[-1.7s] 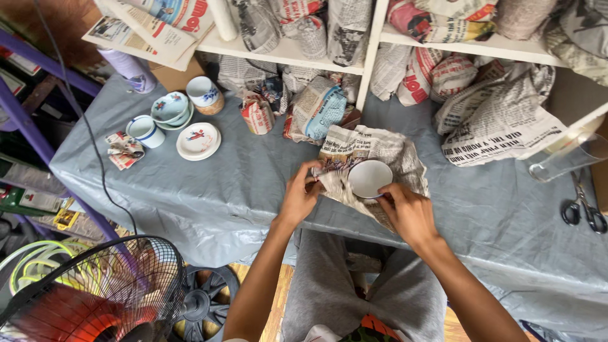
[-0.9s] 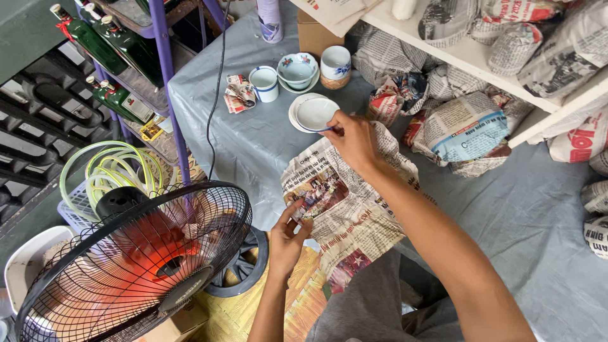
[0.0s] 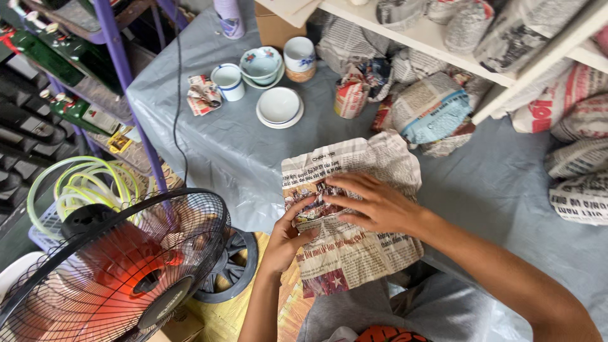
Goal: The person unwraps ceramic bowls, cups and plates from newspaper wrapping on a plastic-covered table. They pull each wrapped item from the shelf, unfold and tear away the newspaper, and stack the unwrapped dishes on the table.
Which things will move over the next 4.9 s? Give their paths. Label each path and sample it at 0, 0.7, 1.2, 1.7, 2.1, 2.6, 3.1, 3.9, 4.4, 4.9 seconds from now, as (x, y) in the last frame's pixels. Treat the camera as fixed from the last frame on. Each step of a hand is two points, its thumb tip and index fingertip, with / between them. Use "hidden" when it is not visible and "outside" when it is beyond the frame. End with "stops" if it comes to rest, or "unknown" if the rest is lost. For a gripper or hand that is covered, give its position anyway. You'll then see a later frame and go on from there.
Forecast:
yellowed newspaper sheet with red print: (351, 214) (494, 285) (488, 256) (488, 247) (489, 244) (487, 246) (494, 250) (469, 259) (476, 248) (468, 246)
left hand: (318, 234)/(314, 198) (388, 245)/(441, 260) (436, 248)/(429, 243) (444, 226)/(420, 227) (452, 244)/(480, 238) (461, 237)/(471, 211) (505, 307)/(507, 266) (430, 272)/(434, 264) (449, 246)/(448, 220) (445, 250)/(467, 227)
right hand: (340, 220)/(325, 196) (471, 306)/(477, 261) (546, 283)/(494, 266) (543, 284)/(545, 293) (496, 271)/(497, 244) (525, 271)/(559, 249) (552, 288)/outside (470, 318)/(479, 276) (485, 277)/(506, 281) (462, 267)/(477, 229)

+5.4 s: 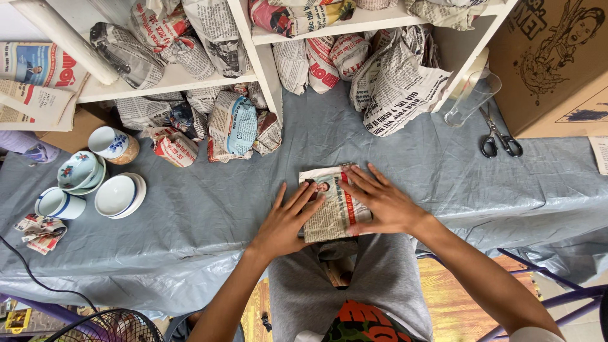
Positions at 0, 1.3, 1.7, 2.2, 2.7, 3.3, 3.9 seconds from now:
yellowed newspaper sheet with red print: (334, 202) (338, 218) (334, 206) (338, 231) (356, 232) (419, 188) (463, 173)
left hand: (310, 243)/(322, 197) (314, 222)/(323, 223) (316, 229)/(312, 214) (337, 256)/(330, 222) (341, 229)/(345, 219) (399, 175)/(413, 173) (433, 123)/(447, 92)
right hand: (347, 236)/(340, 179) (356, 233)/(350, 217) (350, 217)/(348, 207) (354, 214)/(360, 184) (370, 227)/(360, 217) (437, 200)/(439, 185) (461, 181)/(467, 178)

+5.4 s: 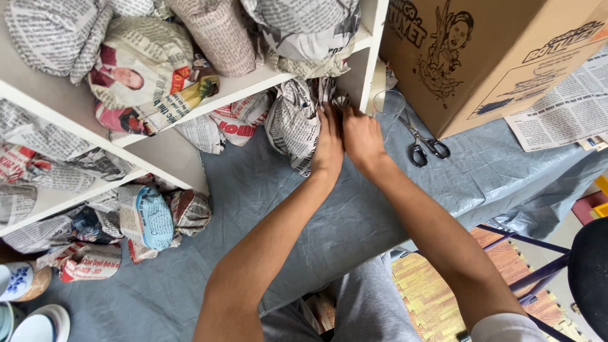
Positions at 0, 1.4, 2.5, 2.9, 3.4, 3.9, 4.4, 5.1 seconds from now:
newspaper sheet with blue advert: (145, 218) (129, 203) (264, 246) (259, 244) (237, 240) (238, 251) (238, 259) (236, 274)
large crumpled newspaper with bold black headline: (294, 127) (311, 111) stops
left hand: (332, 144)/(335, 113) (146, 223)/(138, 212) (259, 251)/(247, 228) (236, 235)/(235, 229) (206, 234)/(203, 227) (196, 241)/(181, 234) (212, 222)/(226, 212) (201, 260)/(198, 244)
right hand: (351, 125)/(350, 113) (140, 198)/(149, 173) (300, 245)/(283, 227) (291, 241)/(282, 201) (290, 244)/(287, 235) (290, 243)/(272, 233) (297, 242)/(275, 239) (304, 244)/(279, 240)

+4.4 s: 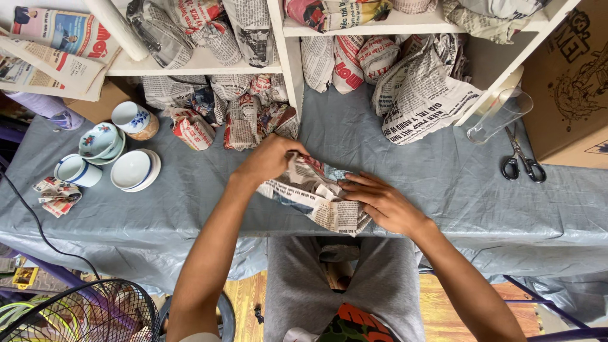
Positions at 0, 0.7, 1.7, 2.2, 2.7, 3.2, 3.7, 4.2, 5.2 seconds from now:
newspaper sheet with blue advert: (313, 193) (313, 202) (310, 208) (312, 206) (313, 205) (323, 194) (333, 181) (334, 179) (341, 203)
left hand: (297, 155)/(312, 152) (285, 178)/(287, 165) (344, 273)/(348, 250) (335, 256)/(345, 249) (339, 251)/(345, 248) (332, 256)/(344, 244) (313, 236)/(317, 234) (320, 229)/(275, 181) (318, 320)/(331, 246)
right hand: (359, 207)/(342, 195) (364, 211)/(345, 197) (356, 215)/(355, 208) (370, 235)/(367, 195) (377, 220)/(359, 214) (399, 190)/(389, 166) (404, 191)/(405, 190) (406, 189)/(399, 175) (371, 186)/(371, 183)

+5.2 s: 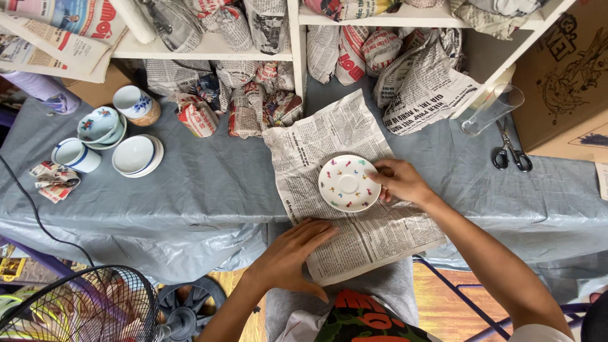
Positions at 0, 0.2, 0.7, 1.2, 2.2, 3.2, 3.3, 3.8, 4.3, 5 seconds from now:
newspaper sheet with blue advert: (344, 190) (348, 185) (340, 172) (336, 183) (320, 169) (321, 167) (317, 167) (321, 176) stops
white saucer with colourful pattern: (349, 183) (378, 177) (448, 166) stops
left hand: (323, 300)/(335, 230) (316, 262)/(329, 220) (291, 223)/(320, 215) (289, 222)/(295, 211) (292, 186)/(304, 160) (302, 169)/(304, 152) (310, 171)/(327, 163) (281, 186)/(300, 191) (297, 181)/(281, 167) (319, 186)/(318, 162)
right hand: (370, 175)/(369, 173) (401, 173)/(402, 165) (465, 170)/(478, 149) (385, 220)/(365, 214) (328, 178)/(322, 154) (292, 217)/(293, 191) (292, 215)/(290, 199) (360, 202)/(355, 196) (348, 164)/(357, 151) (327, 182)/(328, 151)

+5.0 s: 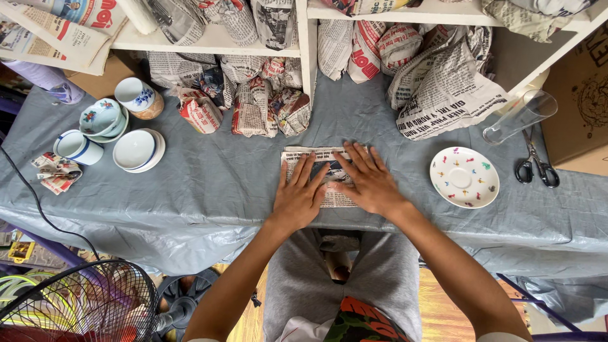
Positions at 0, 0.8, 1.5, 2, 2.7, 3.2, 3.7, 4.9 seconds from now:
newspaper sheet with blue advert: (325, 177) (339, 198) (334, 199) (333, 210) (548, 183) (492, 131) (474, 104) (477, 91)
large crumpled newspaper with bold black headline: (445, 96) (445, 96) (445, 96) (445, 96) (445, 96) (442, 106) (433, 105) (432, 106)
left hand: (325, 190)/(326, 165) (309, 229)/(319, 221) (313, 207)/(333, 195) (329, 238)/(338, 203) (480, 167)/(488, 148) (465, 152)/(470, 110) (454, 154)/(457, 121) (456, 163)/(451, 124)
right hand: (334, 186)/(337, 153) (364, 244)/(363, 214) (348, 211)/(350, 173) (342, 242)/(340, 199) (530, 198)/(531, 197) (486, 162)/(492, 153) (466, 136)/(470, 133) (470, 124)/(483, 111)

